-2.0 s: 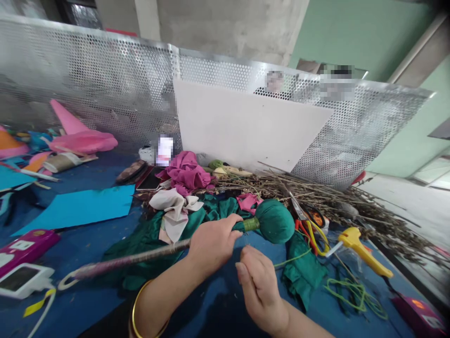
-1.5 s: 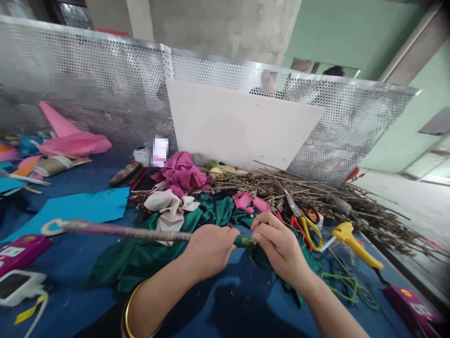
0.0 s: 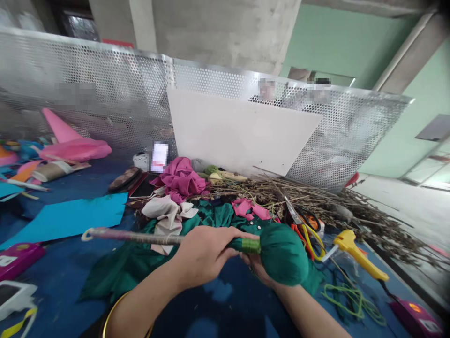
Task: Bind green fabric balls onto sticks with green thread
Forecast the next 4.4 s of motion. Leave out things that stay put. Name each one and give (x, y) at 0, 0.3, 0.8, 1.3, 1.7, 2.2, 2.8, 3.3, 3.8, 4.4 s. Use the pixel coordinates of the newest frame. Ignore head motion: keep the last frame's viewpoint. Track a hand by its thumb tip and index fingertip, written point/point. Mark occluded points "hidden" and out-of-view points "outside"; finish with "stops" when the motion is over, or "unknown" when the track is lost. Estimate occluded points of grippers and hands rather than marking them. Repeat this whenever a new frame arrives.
stick with green fabric ball: (237, 244) (225, 226) (230, 233) (229, 237) (239, 256) (247, 279) (235, 240) (229, 228) (235, 235) (233, 236)
green thread: (243, 248) (236, 244) (278, 260) (286, 263) (253, 253) (256, 261) (244, 246) (237, 246) (274, 262) (275, 267)
left hand: (233, 252)/(240, 239) (223, 232)/(226, 221) (230, 237)/(233, 229) (228, 241)/(231, 235) (240, 259)/(240, 255) (244, 285)/(244, 281) (231, 248)/(239, 235) (227, 233)/(230, 224) (233, 240)/(235, 232) (232, 243)/(232, 234)

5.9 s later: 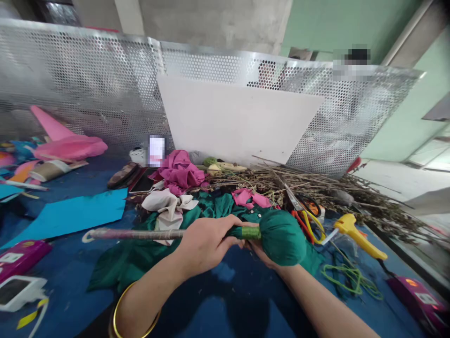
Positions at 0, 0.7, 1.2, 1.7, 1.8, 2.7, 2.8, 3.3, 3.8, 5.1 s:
stick with green fabric ball: (236, 231) (223, 219) (220, 218) (228, 221) (228, 223) (237, 246) (237, 248) (239, 254) (243, 262) (231, 224)
green thread: (247, 236) (241, 225) (239, 222) (280, 244) (280, 242) (249, 242) (249, 244) (248, 251) (252, 249) (280, 245)
left hand: (237, 240)/(241, 230) (226, 222)/(229, 217) (226, 226)/(226, 213) (228, 226)/(232, 216) (229, 228)/(233, 219) (235, 252)/(242, 243) (234, 254)/(242, 245) (236, 260)/(240, 257) (237, 269)/(247, 258) (229, 229)/(236, 218)
right hand: (239, 227)/(237, 233) (241, 225)/(243, 242) (240, 228)/(243, 244) (239, 241)/(255, 259) (239, 240)/(255, 260) (252, 232)/(252, 240) (251, 233)/(251, 241) (246, 241)/(252, 251) (248, 241)/(253, 246) (235, 238)/(237, 254)

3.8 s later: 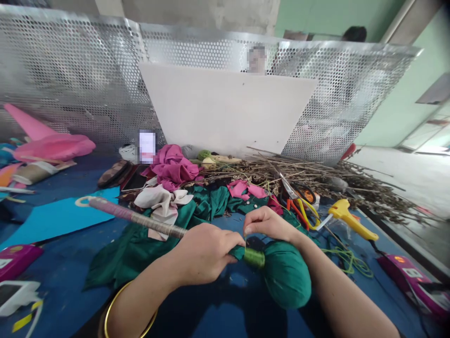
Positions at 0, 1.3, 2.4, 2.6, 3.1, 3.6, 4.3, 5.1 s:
stick with green fabric ball: (238, 253) (225, 217) (235, 237) (236, 241) (242, 252) (233, 232) (224, 214) (224, 218)
green thread: (246, 239) (274, 234) (245, 237) (246, 242) (249, 246) (257, 240) (269, 232) (237, 219)
left hand: (232, 260)/(242, 248) (223, 222)/(230, 211) (230, 241)/(234, 237) (231, 245)/(233, 244) (234, 259)/(239, 252) (229, 241)/(240, 227) (220, 220)/(230, 207) (223, 223)/(229, 211)
right hand: (243, 232)/(247, 236) (230, 230)/(232, 246) (244, 227)/(253, 236) (242, 233)/(254, 242) (247, 237)/(250, 245) unknown

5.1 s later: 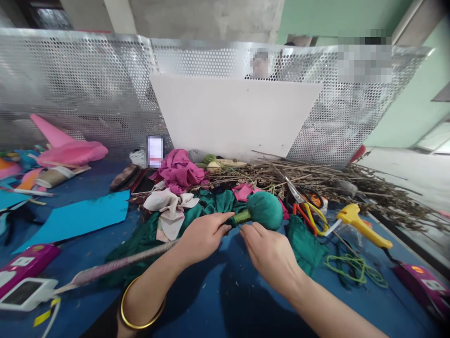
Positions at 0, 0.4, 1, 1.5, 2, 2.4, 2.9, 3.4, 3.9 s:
stick with green fabric ball: (230, 222) (236, 232) (246, 244) (249, 254) (232, 221) (230, 218) (228, 216) (234, 223) (231, 223)
green thread: (243, 223) (244, 230) (254, 243) (258, 245) (242, 226) (255, 226) (249, 222) (255, 235) (240, 224)
left hand: (229, 226)/(235, 214) (233, 237)/(236, 232) (239, 250)/(240, 245) (241, 261)/(250, 251) (229, 227)/(238, 215) (229, 223)/(236, 215) (225, 222)/(233, 214) (234, 228)/(237, 219) (229, 227)/(234, 220)
right hand: (247, 232)/(246, 241) (249, 233)/(253, 244) (252, 231)/(259, 240) (255, 237)/(258, 242) (241, 221)/(239, 237) (240, 238)/(248, 256) (244, 247)/(239, 262) (233, 259)/(237, 278) (242, 242)/(240, 258)

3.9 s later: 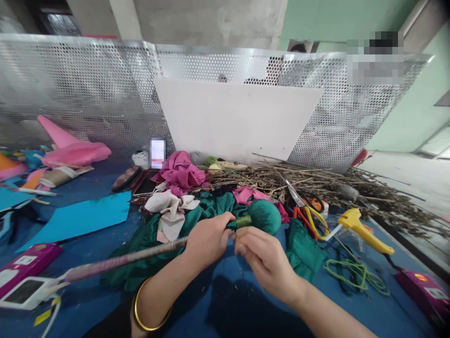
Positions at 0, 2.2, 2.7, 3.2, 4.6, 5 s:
stick with green fabric ball: (231, 225) (98, 150) (109, 151) (110, 149) (114, 149) (133, 151)
green thread: (240, 227) hidden hidden (228, 238) hidden hidden
left hand: (229, 230)/(234, 223) (102, 153)/(98, 141) (111, 152)/(111, 143) (114, 151)/(113, 142) (119, 150)/(121, 140) (138, 153)/(142, 144)

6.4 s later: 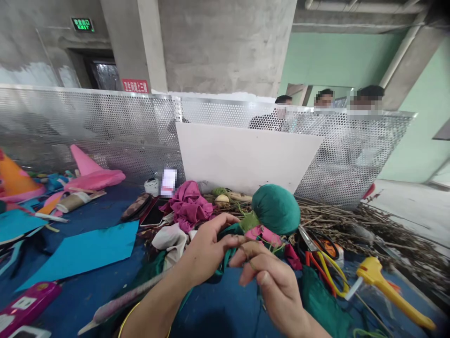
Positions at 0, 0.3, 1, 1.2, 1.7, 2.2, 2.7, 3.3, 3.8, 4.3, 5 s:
stick with green fabric ball: (233, 230) (237, 234) (242, 240) (247, 248) (255, 259) (256, 258) (241, 242) (235, 235) (234, 234) (238, 235) (245, 245)
green thread: (269, 252) (267, 252) (276, 276) (280, 279) (285, 289) (284, 290) (289, 229) (269, 269) (259, 286) (270, 249) (276, 269)
left hand: (237, 235)/(243, 224) (243, 239)/(245, 228) (239, 247)/(242, 237) (242, 255)/(245, 249) (246, 261)/(258, 254) (250, 259)/(258, 256) (234, 246)/(244, 240) (244, 239)/(244, 230) (249, 238)/(244, 229) (244, 240)/(245, 229) (238, 249)/(246, 243)
right hand: (262, 273)/(246, 288) (257, 264)/(256, 289) (269, 242)/(263, 258) (267, 242)/(259, 256) (268, 238)/(271, 255) (266, 236)/(267, 252) (309, 224)/(311, 237) (258, 242)/(249, 237) (283, 265)/(269, 289) (256, 268)/(256, 291) (275, 239)/(273, 261)

